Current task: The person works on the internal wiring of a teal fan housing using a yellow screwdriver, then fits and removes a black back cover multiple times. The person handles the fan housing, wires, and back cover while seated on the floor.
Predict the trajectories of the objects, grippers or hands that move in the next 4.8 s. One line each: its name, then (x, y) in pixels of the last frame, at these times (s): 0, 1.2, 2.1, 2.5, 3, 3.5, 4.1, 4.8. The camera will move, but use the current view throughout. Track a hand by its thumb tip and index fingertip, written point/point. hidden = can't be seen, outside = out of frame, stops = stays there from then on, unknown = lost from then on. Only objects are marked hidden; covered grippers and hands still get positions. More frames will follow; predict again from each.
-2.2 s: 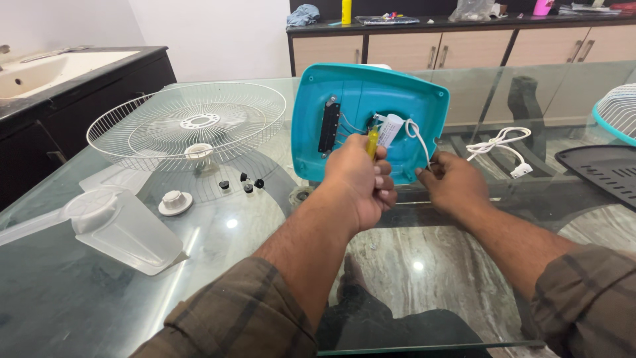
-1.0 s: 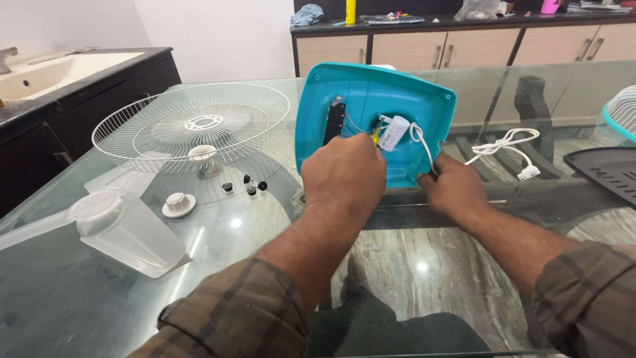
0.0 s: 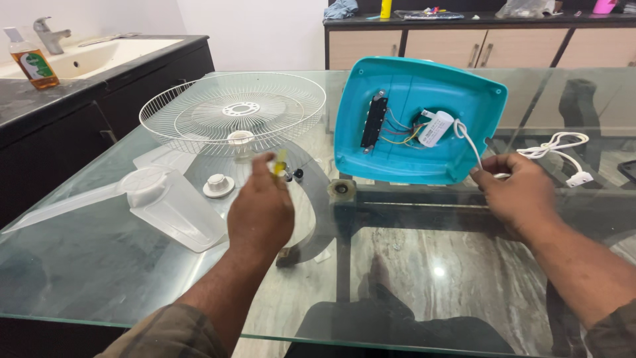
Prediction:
yellow screwdriver: (279, 164) (245, 181) (264, 188) (278, 192) stops
black vented back cover: (628, 171) (628, 171) (628, 171) (628, 171) (628, 171) outside (537, 235) (603, 168)
white power cord with plug: (547, 149) (543, 143) (544, 138) (557, 135) stops
left hand: (281, 181)/(270, 160) (287, 203)/(244, 184) (301, 200)/(274, 152) (412, 191)/(403, 134) (475, 203)/(468, 152) (522, 218)/(498, 169) (424, 259)/(436, 231) (417, 151)/(414, 154)
right hand: (474, 172)/(486, 169) (485, 153)/(489, 150) (480, 170)/(510, 150) (491, 192)/(507, 172) (562, 211)/(594, 177) (514, 220)/(529, 215) (526, 207)/(545, 186) outside/(618, 163)

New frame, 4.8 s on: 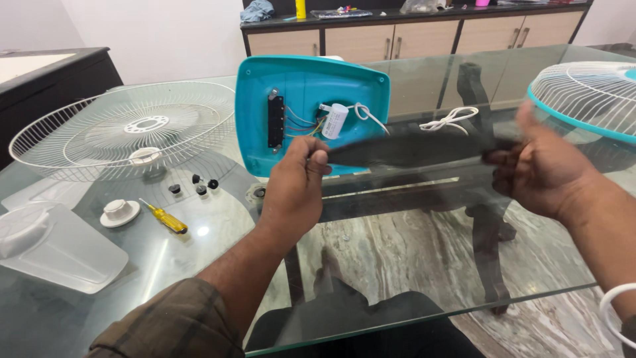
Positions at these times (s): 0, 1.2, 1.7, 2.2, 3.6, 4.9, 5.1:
black vented back cover: (412, 150) (312, 116) (313, 116) (315, 120) (317, 147) (311, 117) (315, 121)
left hand: (324, 149)/(324, 152) (248, 160)/(229, 142) (258, 165)/(231, 128) (255, 160)/(242, 138) (290, 184)/(293, 185) (252, 161)/(237, 138) (252, 164)/(243, 146)
right hand: (530, 108)/(499, 139) (370, 156)/(395, 102) (366, 151)/(397, 106) (369, 148)/(394, 101) (386, 144)/(363, 132) (380, 152)/(389, 135) (379, 151)/(385, 146)

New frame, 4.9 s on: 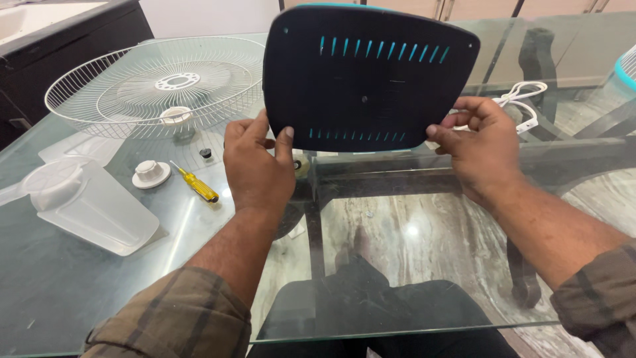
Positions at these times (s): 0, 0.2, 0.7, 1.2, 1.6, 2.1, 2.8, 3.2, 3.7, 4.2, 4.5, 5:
teal fan housing: (343, 5) (343, 5) (343, 5) (343, 5) (343, 5) (343, 5) (343, 5) (340, 5) (332, 11) (337, 11) (331, 10) (326, 10)
black vented back cover: (367, 82) (369, 87) (370, 82) (373, 81) (383, 84) (381, 86) (381, 88) (372, 87) (361, 89) (364, 88) (365, 89) (375, 88)
left hand: (290, 129)/(276, 102) (289, 133)/(280, 112) (294, 132)/(272, 102) (294, 128)/(269, 92) (304, 129)/(282, 96) (306, 131)/(282, 93) (305, 133)/(282, 100) (306, 132)/(285, 116) (297, 128)/(274, 113) (298, 132)/(278, 113) (299, 131)/(275, 112) (311, 134)/(283, 117)
right hand: (435, 129)/(449, 109) (432, 127)/(440, 121) (435, 123)/(443, 119) (436, 124)/(436, 121) (438, 123)/(443, 126) (442, 118)/(447, 121) (450, 104)/(435, 125) (438, 108)/(425, 119) (455, 97)/(437, 107) (446, 105)/(449, 105) (475, 93)/(447, 109) (454, 92)/(432, 106)

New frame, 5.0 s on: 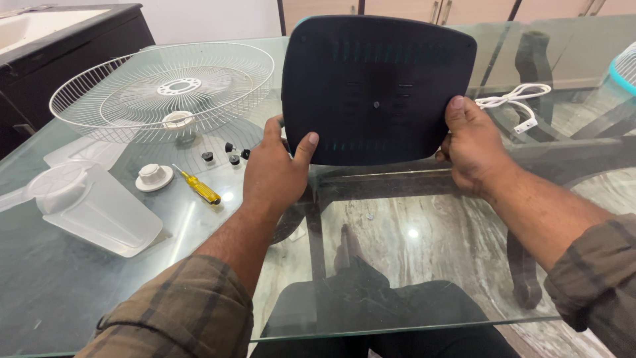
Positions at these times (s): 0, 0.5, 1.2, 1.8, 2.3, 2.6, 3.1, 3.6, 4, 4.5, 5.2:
teal fan housing: (331, 18) (326, 17) (335, 17) (336, 17) (338, 18) (333, 11) (333, 14) (306, 19) (304, 23) (302, 18) (325, 15)
left hand: (314, 137)/(287, 121) (293, 65)/(296, 63) (302, 50)/(302, 72) (327, 33)/(305, 37) (345, 61)/(304, 52) (343, 141)/(295, 103) (341, 146)/(296, 110) stops
right hand: (455, 97)/(433, 111) (455, 99)/(435, 114) (449, 101)/(433, 111) (444, 100)/(437, 117) (442, 104)/(434, 112) (409, 130)/(433, 100) (406, 145)/(445, 110) (457, 59)/(461, 55) (464, 45)/(436, 49) (431, 117)/(426, 104) (428, 137)/(431, 119)

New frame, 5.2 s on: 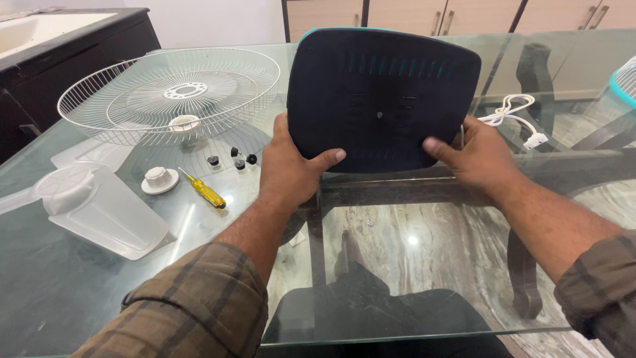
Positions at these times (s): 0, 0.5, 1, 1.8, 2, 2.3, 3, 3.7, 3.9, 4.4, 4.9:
teal fan housing: (333, 29) (332, 28) (330, 28) (319, 29) (316, 26) (331, 30) (321, 26) (310, 26) (307, 26) (332, 26) (332, 28)
left hand: (343, 155)/(297, 116) (342, 152)/(295, 114) (341, 153)/(296, 115) (341, 153)/(294, 114) (342, 152)/(295, 117) (343, 154)/(297, 116) (313, 88)/(291, 79) (333, 30)/(314, 56) (332, 41)/(312, 57) (345, 158)/(294, 113) (346, 169)/(282, 92)
right hand: (429, 145)/(432, 127) (467, 121)/(443, 126) (451, 116)/(446, 127) (479, 58)/(443, 61) (473, 52)/(442, 55) (472, 60)/(448, 62) (425, 129)/(425, 117) (425, 129)/(424, 115) (424, 126)/(423, 112) (425, 128)/(427, 115) (402, 161)/(450, 105)

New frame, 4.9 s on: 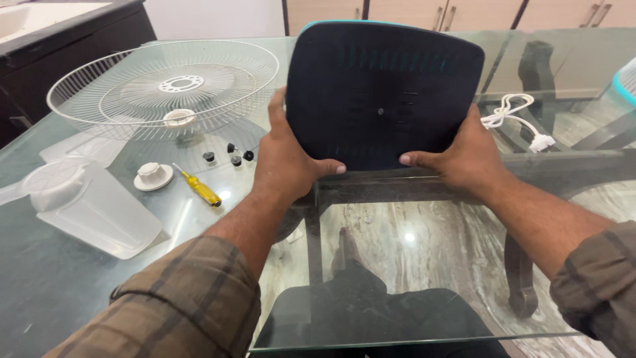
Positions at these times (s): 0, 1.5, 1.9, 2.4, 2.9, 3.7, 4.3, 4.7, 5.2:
teal fan housing: (333, 22) (316, 25) (314, 27) (329, 23) (329, 18) (333, 21) (327, 24) (330, 22) hidden
black vented back cover: (383, 97) (384, 100) (384, 99) (381, 99) (366, 93) (357, 94) (372, 96) (372, 94) (373, 86)
white power cord with plug: (504, 112) (504, 112) (504, 112) (504, 112) (504, 113) (457, 104) (503, 116) stops
left hand: (345, 168)/(281, 88) (363, 75)/(323, 47) (363, 75)/(323, 46) (359, 74)/(316, 46) (336, 70)/(300, 47) (328, 67)/(296, 45) (343, 76)/(307, 50) (340, 124)/(289, 75) (334, 149)/(289, 106)
right hand: (402, 160)/(452, 103) (435, 79)/(477, 38) (423, 66)/(458, 54) (414, 136)/(425, 102) (438, 126)/(427, 115) (454, 89)/(449, 82) (449, 52)/(439, 55) (401, 144)/(438, 95) (398, 140)/(432, 94)

